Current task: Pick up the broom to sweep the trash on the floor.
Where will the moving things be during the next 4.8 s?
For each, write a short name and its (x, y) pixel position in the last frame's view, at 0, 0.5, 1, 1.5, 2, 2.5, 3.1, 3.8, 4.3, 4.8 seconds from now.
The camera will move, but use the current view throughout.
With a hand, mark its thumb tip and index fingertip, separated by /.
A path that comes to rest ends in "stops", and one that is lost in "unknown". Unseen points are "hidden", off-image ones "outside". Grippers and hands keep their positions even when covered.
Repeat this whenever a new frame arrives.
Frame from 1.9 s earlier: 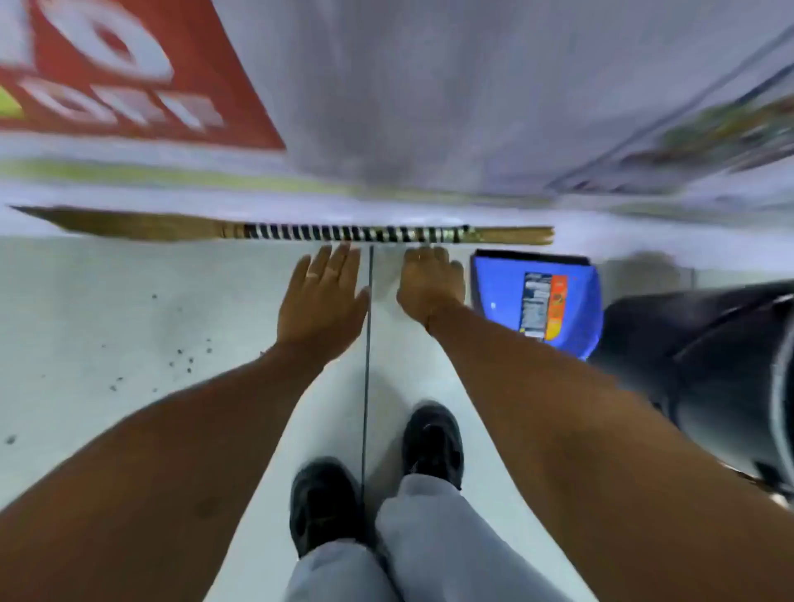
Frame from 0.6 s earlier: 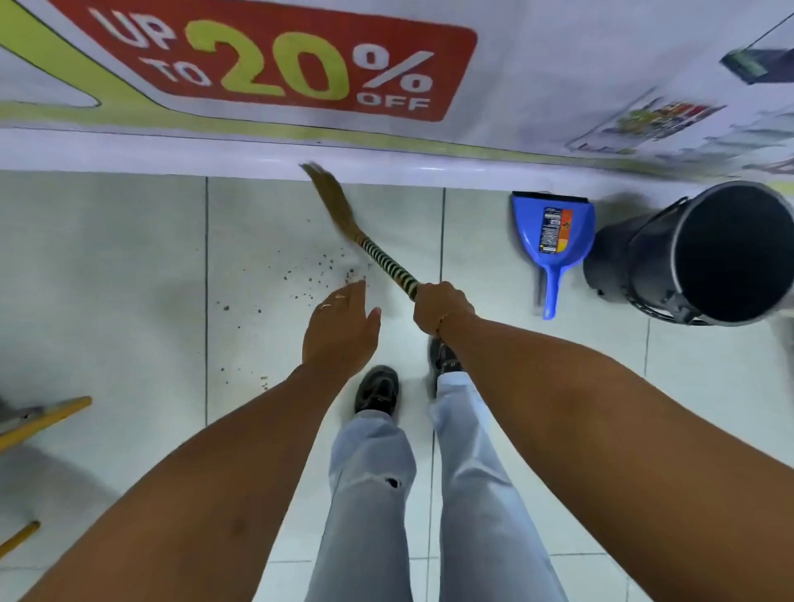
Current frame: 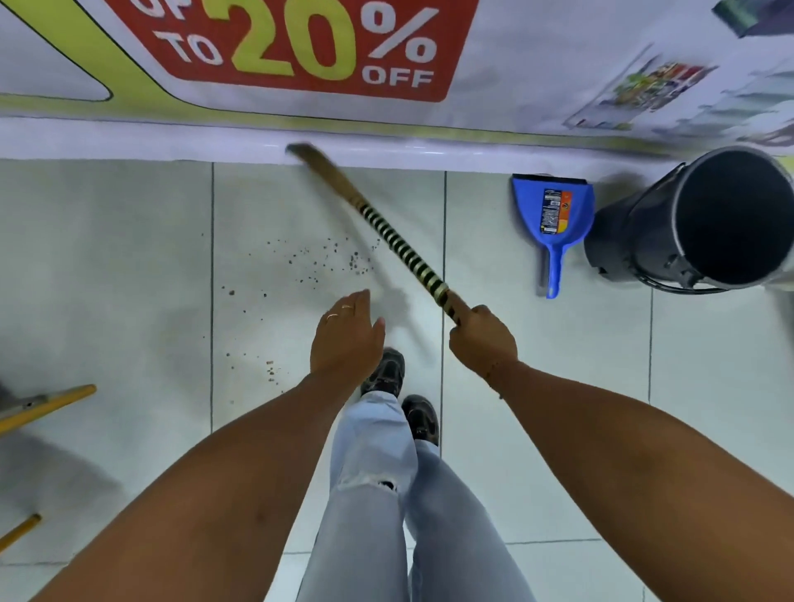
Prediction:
straw broom with striped handle: (413, 262) (432, 341) (390, 372) (401, 430) (327, 428) (270, 461) (283, 487) (288, 431) (329, 512) (368, 445)
pile of brown trash crumbs: (323, 263) (323, 263) (311, 288) (289, 356) (290, 301) (304, 268) stops
left hand: (382, 319)/(365, 291) (396, 393)/(384, 366) (367, 433)/(353, 401) (324, 469)/(314, 433) (279, 479)/(265, 444) (270, 483)/(243, 446) (255, 497)/(234, 464) (234, 505)/(212, 471) (309, 500)/(291, 468) (351, 470)/(328, 439)
right hand: (464, 329)/(455, 291) (451, 377)/(451, 366) (421, 419)/(419, 386) (413, 460)/(416, 452) (347, 454)/(353, 437) (319, 496)/(320, 457) (321, 501)/(316, 482) (319, 458)/(319, 434) (375, 514)/(358, 491) (412, 459)/(400, 440)

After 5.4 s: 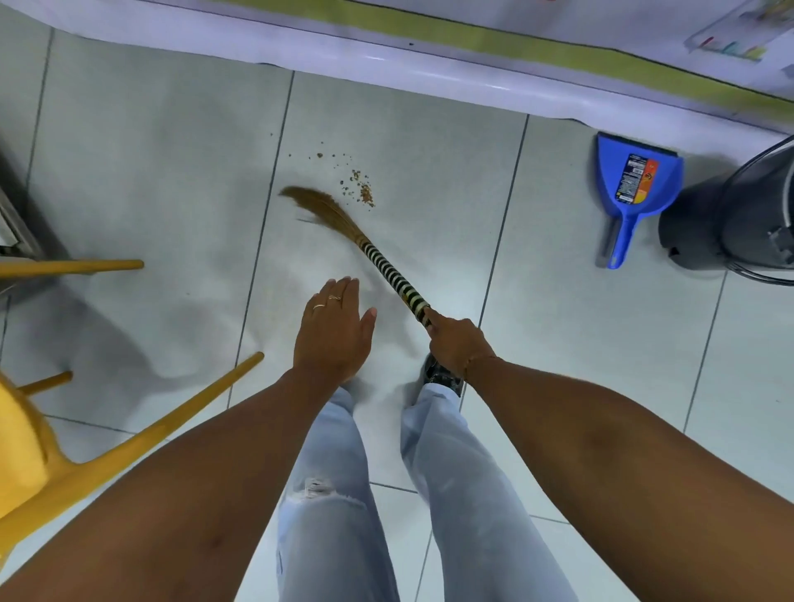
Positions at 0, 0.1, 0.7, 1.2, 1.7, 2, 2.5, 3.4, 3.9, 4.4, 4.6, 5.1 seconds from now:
straw broom with striped handle: (401, 285) (385, 280) (224, 233) (266, 250) (207, 342) (210, 324) (217, 264) (303, 251) (461, 173) (462, 219) (470, 228) (485, 266)
pile of brown trash crumbs: (361, 190) (361, 190) (361, 190) (361, 190) (361, 190) (361, 190) (361, 190) (361, 190) (361, 190) (356, 182) (359, 182) (380, 177)
left hand: (366, 308)/(346, 277) (348, 302)/(330, 269) (173, 232)/(160, 207) (185, 230)/(174, 202) (188, 266)/(178, 238) (177, 270)/(167, 244) (169, 237)/(160, 211) (232, 250)/(225, 224) (373, 221)/(358, 198) (429, 200)/(409, 180) (421, 215)/(399, 195) (395, 222)/(376, 198)
right hand: (433, 331)/(424, 312) (429, 339)/(420, 314) (224, 262)/(237, 260) (249, 290)/(266, 283) (220, 377)/(221, 348) (215, 343)/(220, 322) (213, 305)/(226, 299) (302, 309)/(316, 285) (483, 226)/(480, 207) (508, 254)/(490, 238) (528, 265)/(505, 245) (495, 312)/(496, 307)

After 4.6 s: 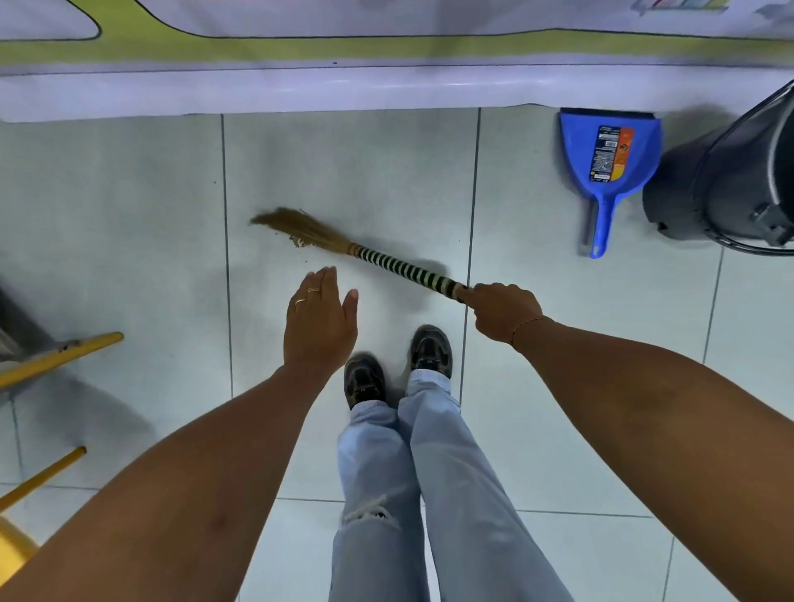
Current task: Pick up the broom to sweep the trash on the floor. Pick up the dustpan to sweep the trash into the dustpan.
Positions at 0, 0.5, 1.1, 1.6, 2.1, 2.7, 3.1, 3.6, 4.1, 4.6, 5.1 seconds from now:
straw broom with striped handle: (418, 276) (438, 319) (327, 393) (313, 383) (390, 315) (703, 237) (670, 225) (639, 228) (667, 256) (457, 285) (367, 306)
blue plastic dustpan: (609, 159) (609, 159) (609, 159) (609, 159) (609, 159) (609, 159) (609, 159) (614, 158) (548, 240) (402, 252) (263, 294)
pile of brown trash crumbs: (299, 238) (294, 270) (286, 260) (288, 240) stops
left hand: (349, 295)/(327, 271) (319, 316)/(298, 288) (234, 405)/(219, 370) (225, 410)/(210, 372) (322, 376)/(307, 333) (600, 275)/(569, 250) (625, 231)/(593, 220) (611, 223)/(590, 222) (555, 289)/(524, 293) (368, 332)/(359, 318) (255, 345)/(243, 343)
right hand: (485, 307)/(459, 286) (454, 370)/(458, 358) (334, 436)/(344, 428) (336, 448)/(343, 421) (396, 375)/(406, 386) (713, 297)/(687, 327) (672, 276)/(661, 298) (637, 277)/(628, 288) (667, 317)/(671, 326) (461, 327)/(477, 326) (367, 335)/(384, 327)

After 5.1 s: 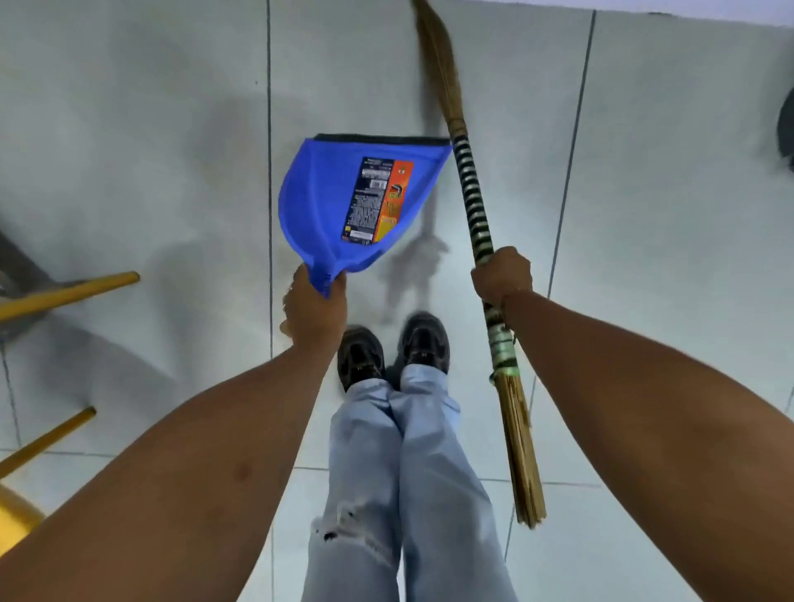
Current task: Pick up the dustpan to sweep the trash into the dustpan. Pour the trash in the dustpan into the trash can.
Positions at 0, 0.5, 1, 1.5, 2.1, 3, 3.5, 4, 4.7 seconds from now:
straw broom with striped handle: (479, 230) (467, 224) (456, 283) (449, 288) (518, 206) outside outside outside outside
blue plastic dustpan: (357, 202) (314, 235) (298, 216) (298, 219) (367, 157) outside outside outside (648, 21)
pile of brown trash crumbs: (346, 162) (346, 162) (306, 217) (299, 253) (362, 223) outside hidden hidden hidden
left hand: (343, 271)/(321, 271) (292, 301)/(276, 279) (264, 276)/(246, 246) (263, 281)/(247, 251) (352, 278)/(319, 256) outside outside outside (586, 154)/(597, 122)
right hand: (479, 266)/(496, 258) (472, 267)/(478, 255) (492, 316)/(487, 304) (482, 322)/(479, 310) (522, 268)/(546, 224) outside outside outside outside

